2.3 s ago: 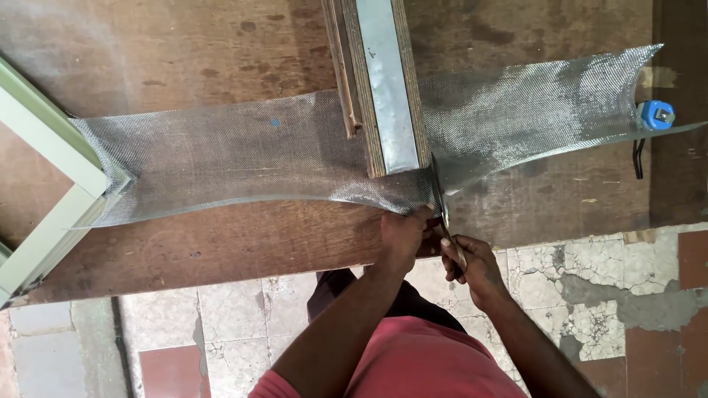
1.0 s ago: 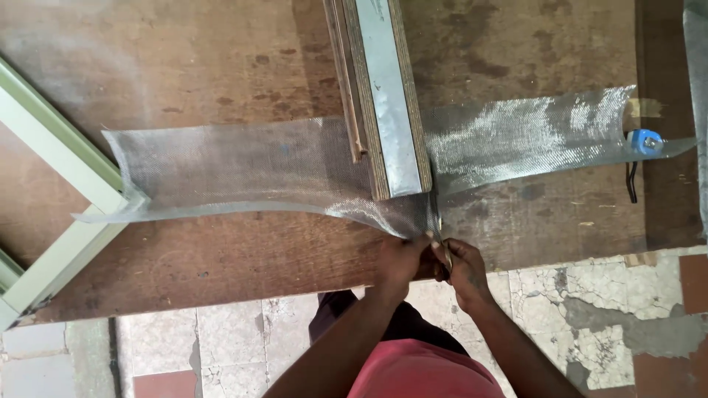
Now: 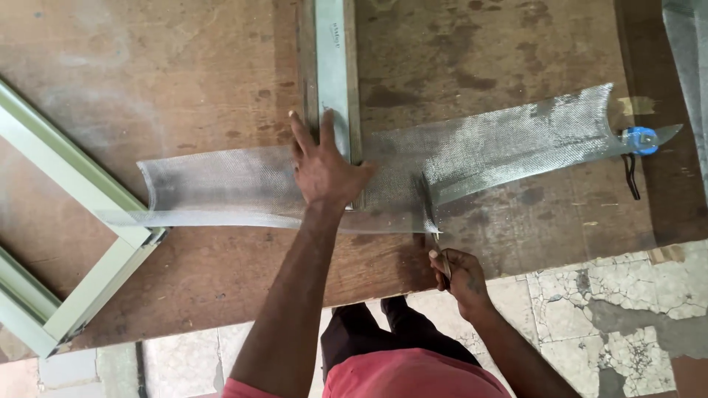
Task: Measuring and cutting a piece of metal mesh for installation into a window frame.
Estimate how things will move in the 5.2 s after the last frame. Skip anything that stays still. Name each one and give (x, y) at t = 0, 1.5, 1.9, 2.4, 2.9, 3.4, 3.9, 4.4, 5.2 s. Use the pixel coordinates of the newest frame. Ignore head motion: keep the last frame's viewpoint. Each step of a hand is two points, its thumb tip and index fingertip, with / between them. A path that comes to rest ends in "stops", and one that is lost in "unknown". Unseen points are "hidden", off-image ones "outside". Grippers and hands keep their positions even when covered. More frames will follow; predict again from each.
large metal scissors: (436, 238) (430, 226) (430, 223) (429, 210) (428, 212) (426, 213) (419, 190) stops
curled metal mesh strip: (277, 188) (267, 195) (268, 194) (267, 195) (264, 196) (260, 196) (259, 197) (250, 199) (246, 193)
plywood and aluminium block: (332, 77) (324, 90) stops
left hand: (373, 165)/(327, 111) (417, 258)/(419, 244) (415, 254)/(420, 241) (417, 260)/(420, 246) (412, 254)/(417, 241) (412, 258)/(416, 241) (406, 258)/(415, 240) (405, 261)/(413, 239) (402, 256)/(410, 239)
right hand: (431, 252)/(435, 269) (435, 250)/(433, 261) (440, 247)/(434, 258) (443, 234)/(432, 238) (441, 237)/(430, 241) (439, 233)/(431, 240) (430, 206)/(429, 220) (425, 208)/(427, 222) (423, 206)/(427, 219)

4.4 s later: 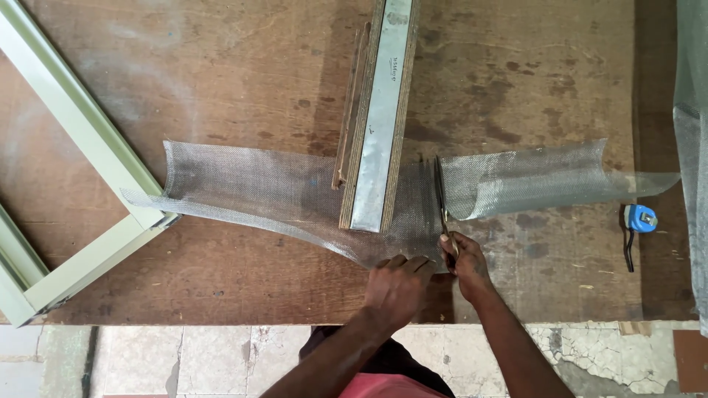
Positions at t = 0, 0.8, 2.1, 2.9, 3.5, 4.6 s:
large metal scissors: (444, 217) (443, 214) (478, 247) (508, 257) (497, 227) (502, 194)
curled metal mesh strip: (297, 197) (298, 190) (331, 186) (331, 186) (331, 186) (274, 211)
shiny metal mesh offcut: (529, 181) (529, 181) outside outside hidden hidden
plywood and aluminium block: (382, 113) (382, 113) (382, 113) (382, 113) (382, 113) (330, 108)
left hand: (420, 284)/(431, 263) (418, 278)/(428, 263) (492, 77)/(472, 59) outside (352, 276)/(352, 254) (289, 267)/(296, 253)
right hand: (442, 235)/(442, 249) (440, 233)/(441, 247) (472, 272)/(476, 277) (500, 281)/(502, 286) (497, 248)/(504, 246) (327, 236)/(344, 170)

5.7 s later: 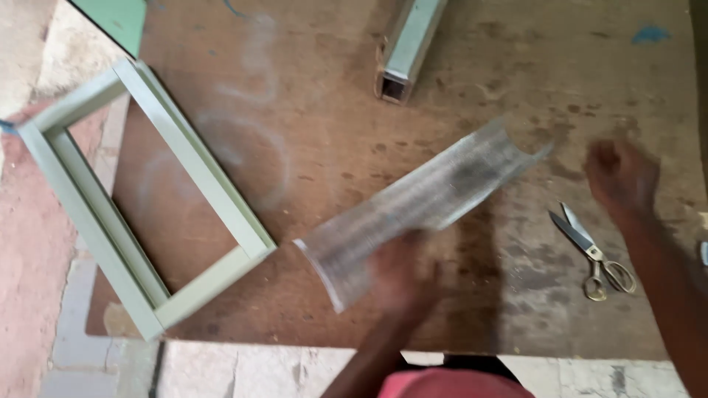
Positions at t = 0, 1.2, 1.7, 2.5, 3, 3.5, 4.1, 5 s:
large metal scissors: (594, 254) (581, 274) (483, 335) (446, 326) (446, 326) (447, 324) (448, 305) (497, 340)
curled metal mesh strip: (418, 208) (477, 207) (479, 223) (470, 221) (472, 216) (470, 214) (452, 190) (326, 280)
left hand: (432, 263)/(417, 236) (393, 305)/(403, 311) (401, 317)/(409, 319) (403, 318)/(412, 322) (403, 319)/(411, 323) (402, 321)/(410, 323) (364, 336)/(325, 337) outside
right hand: (580, 161)/(588, 157) (593, 301)/(587, 293) (495, 332)/(508, 344) (461, 326)/(476, 326) (461, 328)/(477, 326) (462, 329)/(478, 327) (471, 310)/(477, 314) (515, 350)/(504, 334)

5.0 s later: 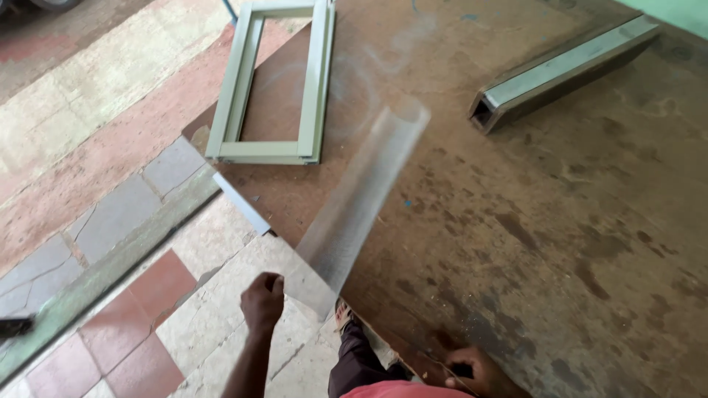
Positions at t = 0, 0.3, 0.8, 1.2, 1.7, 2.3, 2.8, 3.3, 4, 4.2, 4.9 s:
large metal scissors: (443, 344) (449, 364) (423, 348) (404, 324) (400, 322) (403, 323) (411, 331) (476, 335) (478, 352) (475, 358) (442, 342)
curled metal mesh strip: (356, 205) (378, 193) (385, 197) (393, 197) (387, 198) (385, 199) (402, 194) (441, 211) (550, 256) (546, 253) (523, 274)
left hand: (286, 277)/(284, 275) (358, 296)/(354, 294) (366, 301)/(366, 298) (376, 299)/(372, 300) (376, 300)/(371, 300) (374, 300)/(365, 299) (355, 292)/(353, 282) (429, 239)/(428, 241) (426, 262)/(425, 266) (432, 281)/(429, 285) (397, 293)/(390, 288)
right hand: (450, 376)/(451, 364) (473, 395)/(473, 397) (439, 365)/(444, 378) (420, 338)/(424, 354) (416, 336)/(424, 351) (414, 339)/(427, 351) (428, 355)/(435, 360) (493, 367)/(486, 370) (497, 383)/(489, 391) (495, 390)/outside (455, 361)/(461, 380)

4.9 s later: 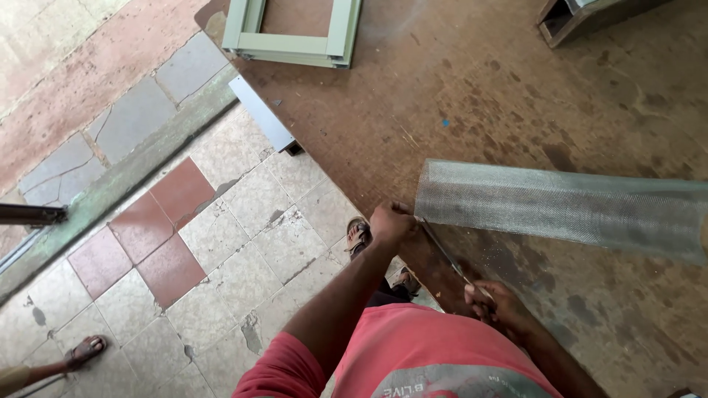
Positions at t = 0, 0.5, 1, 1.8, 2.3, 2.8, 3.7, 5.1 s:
large metal scissors: (457, 269) (451, 258) (453, 260) (449, 262) (447, 259) (445, 256) (431, 260) (420, 260)
curled metal mesh strip: (559, 207) (556, 211) (556, 213) (568, 168) (526, 197) (403, 96) (403, 101) (393, 104)
left hand: (415, 220)/(408, 215) (415, 220)/(407, 216) (414, 218)/(407, 215) (434, 135)/(426, 96) (445, 154)/(451, 146) (384, 199)/(378, 195) (378, 208)/(373, 205) (359, 208)/(358, 209)
right hand: (468, 287)/(472, 304) (460, 274)/(467, 290) (457, 275)/(469, 291) (456, 278)/(468, 292) unknown

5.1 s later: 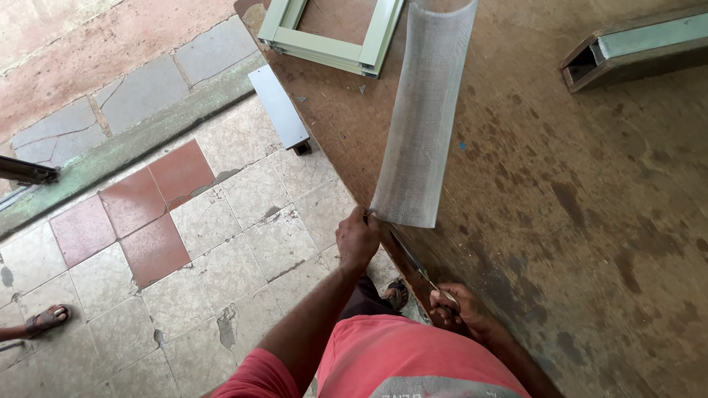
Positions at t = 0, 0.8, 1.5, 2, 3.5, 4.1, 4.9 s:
large metal scissors: (424, 274) (419, 269) (414, 266) (413, 265) (408, 260) stops
right hand: (435, 289)/(438, 306) (430, 285)/(433, 300) (427, 282)/(430, 297) (426, 282)/(429, 297) (418, 274)/(421, 289) (415, 269)/(419, 284) (411, 271)/(417, 281)

